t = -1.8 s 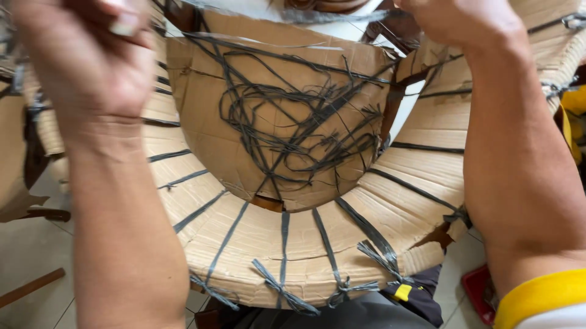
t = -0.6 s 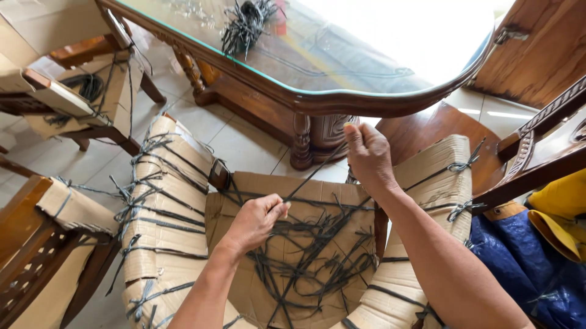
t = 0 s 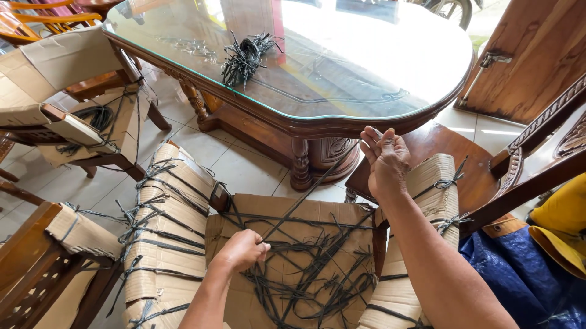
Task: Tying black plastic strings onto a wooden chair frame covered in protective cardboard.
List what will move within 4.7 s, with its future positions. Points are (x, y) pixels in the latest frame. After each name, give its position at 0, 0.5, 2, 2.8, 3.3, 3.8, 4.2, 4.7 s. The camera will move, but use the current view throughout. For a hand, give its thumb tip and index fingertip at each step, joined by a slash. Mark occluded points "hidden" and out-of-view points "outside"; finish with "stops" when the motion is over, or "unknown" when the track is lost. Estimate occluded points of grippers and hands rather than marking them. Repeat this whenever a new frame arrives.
black plastic string: (298, 204) (301, 185) (293, 214) (291, 207) (289, 234) (337, 256) (369, 271) (419, 262)
left hand: (267, 245)/(262, 259) (231, 231)/(233, 238) (295, 220)/(290, 217) (287, 214)/(288, 213) (291, 232)/(288, 232) (338, 247)/(331, 250) (342, 250)/(332, 254) (347, 220)/(331, 227)
right hand: (392, 133)/(385, 141) (420, 137)/(407, 143) (287, 202)/(302, 212) (292, 192)/(309, 208) (575, 243)/(535, 236) (405, 278)/(399, 261) (377, 267)/(369, 275) (517, 304)/(506, 309)

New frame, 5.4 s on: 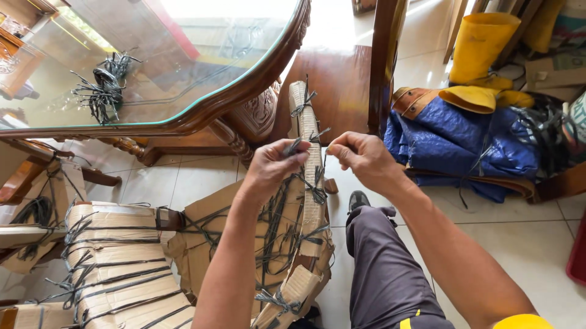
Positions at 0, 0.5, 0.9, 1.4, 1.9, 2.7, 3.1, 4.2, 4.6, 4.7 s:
black plastic string: (316, 164) (307, 150) (305, 160) (307, 159) (313, 157) (312, 159) (319, 165) (325, 165) (336, 156) (340, 156)
left hand: (308, 157)/(309, 144) (315, 159)/(314, 159) (303, 145)/(306, 148) (304, 145)/(302, 146) (308, 157)/(306, 164) (290, 145)/(293, 156) (304, 169)/(306, 159) (331, 155)/(334, 154) (332, 156)/(334, 146) (328, 160)/(337, 151)
right hand: (331, 148)/(329, 152) (311, 146)/(300, 140) (308, 164)/(306, 150) (313, 157)/(314, 170) (319, 153)/(317, 155) (332, 161)/(334, 169) (329, 163)/(331, 173) (330, 165)/(331, 176) (340, 166)/(339, 176) (345, 163)/(345, 171)

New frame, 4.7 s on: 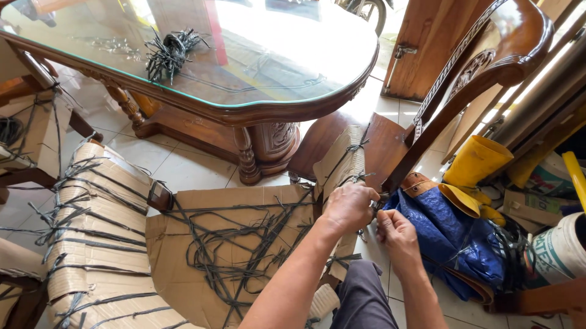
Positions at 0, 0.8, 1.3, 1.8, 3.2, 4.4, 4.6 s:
black plastic string: (376, 207) (380, 201) (387, 193) (378, 199) (368, 188) (372, 185) (371, 184)
left hand: (366, 206)/(375, 201) (377, 206)/(377, 204) (377, 196)/(377, 195) (369, 196)/(371, 190) (366, 182)/(374, 179) (362, 180)/(366, 162) (363, 180)/(367, 164)
right hand: (379, 215)/(375, 221) (387, 204)/(375, 200) (397, 189)/(388, 200) (389, 198)/(381, 209) (365, 186)/(360, 187) (376, 183)/(371, 182) (377, 183)/(372, 181)

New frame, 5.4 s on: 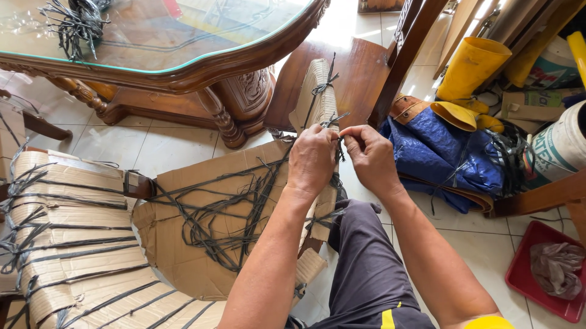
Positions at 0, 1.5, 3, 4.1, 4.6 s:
black plastic string: hidden hidden (243, 174) (198, 176) (204, 172)
left hand: (337, 143)/(336, 138) (267, 168)/(257, 159) (183, 188)/(181, 186) (202, 173)/(215, 178) (200, 178)/(204, 182)
right hand: (347, 138)/(341, 136) (352, 134)/(350, 135) (248, 189)/(249, 192) (200, 166)/(193, 153) (199, 154)/(224, 168)

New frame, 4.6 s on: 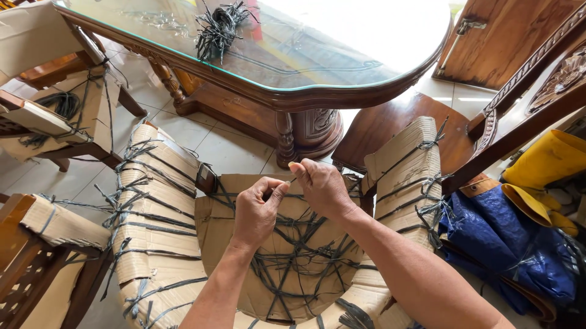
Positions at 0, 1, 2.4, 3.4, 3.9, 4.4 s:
black plastic string: (290, 181) (260, 131) (282, 170) (254, 144) (214, 167) (178, 215)
left hand: (287, 185)/(288, 190) (229, 171)/(217, 162) (269, 179)/(271, 182) (204, 161)/(210, 165) (201, 171)/(205, 181) (259, 193)/(248, 205)
right hand: (292, 164)/(304, 183) (326, 131)/(320, 149) (299, 151)/(305, 181) (353, 115)/(341, 132) (352, 133)/(346, 126) unknown

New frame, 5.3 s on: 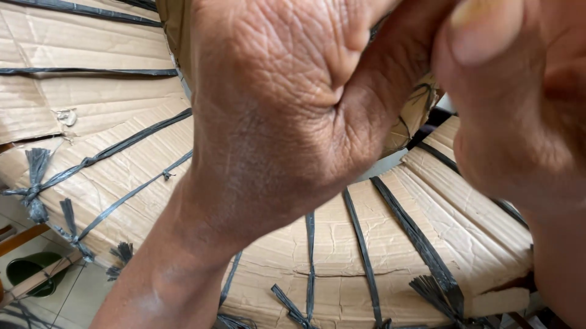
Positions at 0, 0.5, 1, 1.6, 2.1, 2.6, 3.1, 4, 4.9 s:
black plastic string: hidden hidden (392, 27) (385, 131) (394, 157) (466, 159) (577, 246) outside outside
left hand: (378, 24)/(357, 61) outside/(452, 15) (382, 30)/(381, 35) (390, 138)/(390, 136) (382, 149)/(377, 145) (439, 115)/(404, 125) outside outside outside

